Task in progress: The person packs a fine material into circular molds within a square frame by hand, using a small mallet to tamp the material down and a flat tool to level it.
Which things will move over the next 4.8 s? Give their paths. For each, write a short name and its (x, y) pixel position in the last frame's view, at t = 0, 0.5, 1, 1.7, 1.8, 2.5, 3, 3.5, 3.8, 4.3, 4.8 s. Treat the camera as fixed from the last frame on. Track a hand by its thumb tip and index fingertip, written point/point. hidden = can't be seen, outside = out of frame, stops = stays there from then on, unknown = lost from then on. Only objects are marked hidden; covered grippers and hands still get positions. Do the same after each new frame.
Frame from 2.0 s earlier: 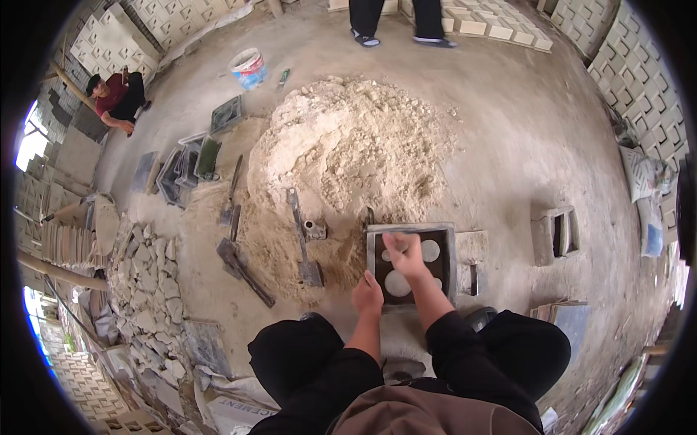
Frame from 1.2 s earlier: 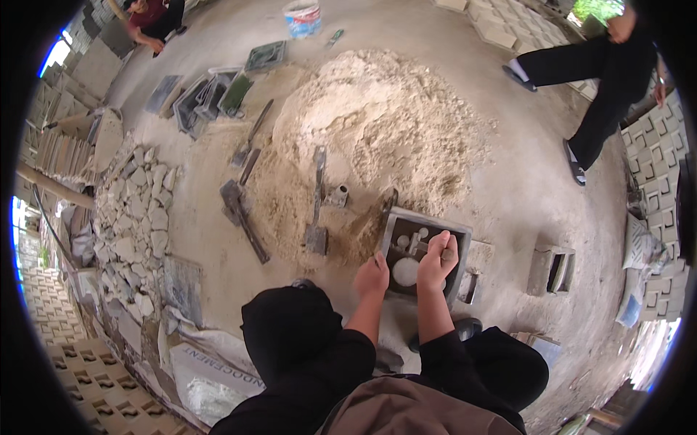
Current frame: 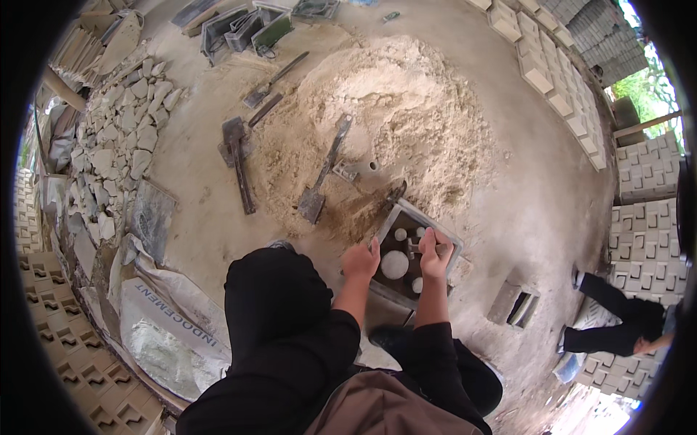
small wooden-handled tamping mallet: (421, 247) (433, 240) (451, 226) (441, 218) (437, 218) (430, 224) (428, 226) (441, 227) (438, 224) (425, 229) (417, 229)
right hand: (432, 228)/(432, 247) (459, 225)/(444, 238) (503, 200)/(487, 216) (492, 187)/(474, 211) (479, 186)/(464, 205) (454, 213)/(451, 216) (446, 219)/(446, 221) (464, 219)/(464, 222) (460, 213)/(458, 221) (444, 218)/(441, 227) (438, 224)/(434, 232)

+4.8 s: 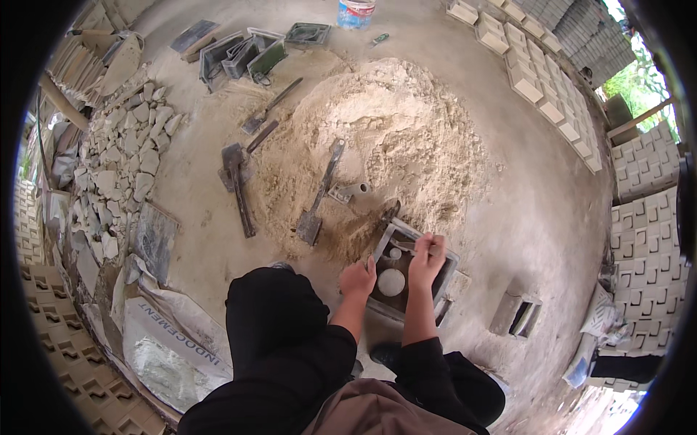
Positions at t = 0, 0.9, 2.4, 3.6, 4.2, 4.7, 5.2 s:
small wooden-handled tamping mallet: (411, 247) (412, 250) (418, 234) (431, 245) (413, 242) (411, 247) (412, 241)
right hand: (431, 240)/(427, 249) (419, 242)/(418, 246) (440, 218)/(435, 225) (426, 231)/(424, 237) (428, 241)/(425, 247) (423, 247)/(423, 254) (429, 239)/(427, 247)

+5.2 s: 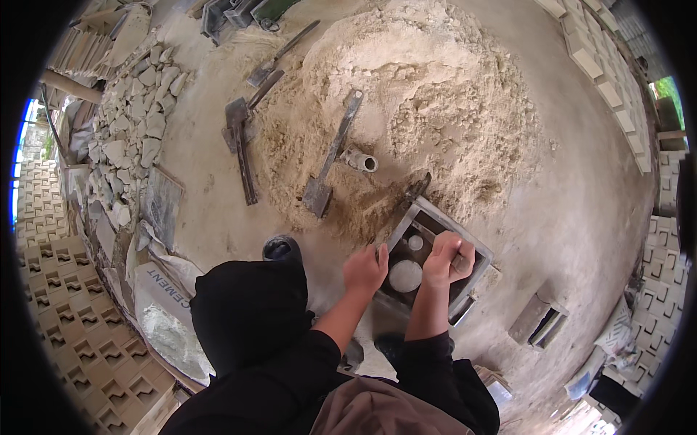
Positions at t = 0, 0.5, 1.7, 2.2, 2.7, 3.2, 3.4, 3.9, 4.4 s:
right hand: (455, 238)/(450, 248) (467, 225)/(461, 241) (475, 218)/(468, 239) (460, 220)/(456, 236) (454, 245)/(450, 264) (460, 228)/(456, 246) (459, 216)/(455, 232) (423, 216)/(428, 235) (447, 235)/(449, 251)

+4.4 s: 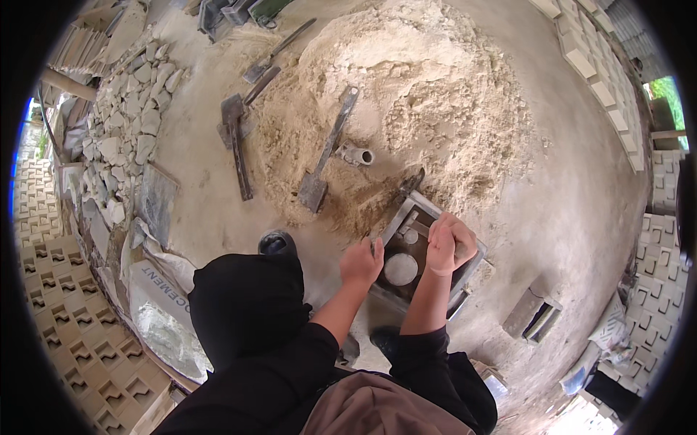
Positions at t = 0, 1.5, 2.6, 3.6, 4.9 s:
small wooden-handled tamping mallet: (425, 231) (417, 225) (434, 228) (443, 248) (422, 256)
right hand: (443, 226)/(445, 241) (431, 204)/(433, 222) (472, 214)/(453, 230) (471, 243)/(465, 251) (427, 256)/(428, 265)

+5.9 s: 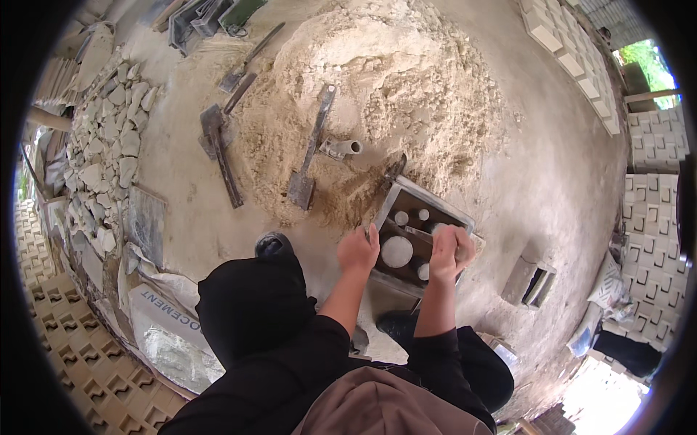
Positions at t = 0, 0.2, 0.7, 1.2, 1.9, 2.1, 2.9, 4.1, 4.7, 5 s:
small wooden-handled tamping mallet: (423, 236) (425, 232) (435, 234) (443, 251) (460, 152) (428, 133) (434, 162) stops
flat rectangular trowel with handle: (472, 252) (472, 252) (472, 252) (472, 252) (472, 252) (472, 252) (446, 249) (466, 171) (438, 128) (434, 129)
left hand: (373, 227)/(364, 237) (375, 228)/(365, 237) (375, 227)/(366, 238) (374, 226)/(365, 237) (361, 226)/(354, 232) (361, 226)/(354, 233) (369, 208)/(351, 206) (387, 207)/(377, 203) (385, 220)/(378, 218) (383, 219)/(377, 215)
right hand: (446, 235)/(443, 246) (439, 232)/(440, 245) (455, 230)/(453, 245) (481, 252)/(477, 262) (446, 148)/(446, 150) (429, 137)/(430, 129) (432, 266)/(438, 269) (468, 170)/(469, 181) (442, 122)/(443, 132) (440, 118)/(442, 130)

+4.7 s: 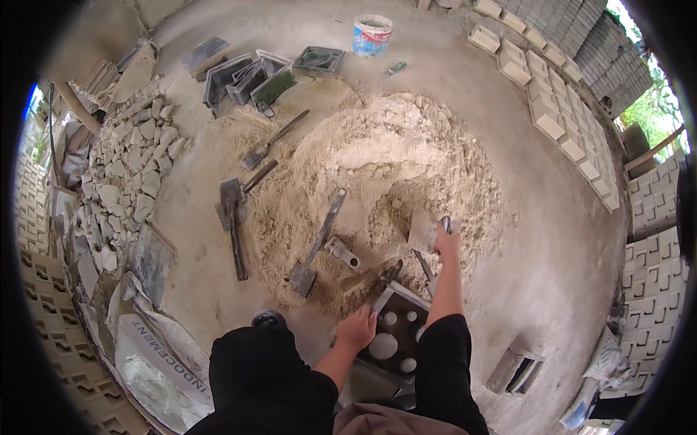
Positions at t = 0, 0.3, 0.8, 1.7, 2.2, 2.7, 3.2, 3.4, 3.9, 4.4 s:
flat rectangular trowel with handle: (433, 233) (431, 233) (443, 245) (435, 358) (429, 365) (430, 355) (438, 359) (441, 360) (445, 369) (457, 379)
left hand: (375, 315)/(369, 313) (373, 315)/(368, 310) (372, 313)/(366, 309) (384, 291)/(393, 281) (396, 298)/(410, 293) (404, 290)/(416, 287) (413, 295)/(426, 295) (414, 298)/(425, 299) (427, 323)/(432, 318) (433, 357)/(437, 347)
right hand: (439, 226)/(439, 235) (437, 222)/(439, 232) (446, 238)/(448, 248) (433, 363)/(431, 371) (421, 371)/(428, 368) (422, 366)/(432, 360) (426, 369)/(437, 363) (427, 372)/(438, 366) (434, 383)/(444, 378) (443, 392)/(456, 387)

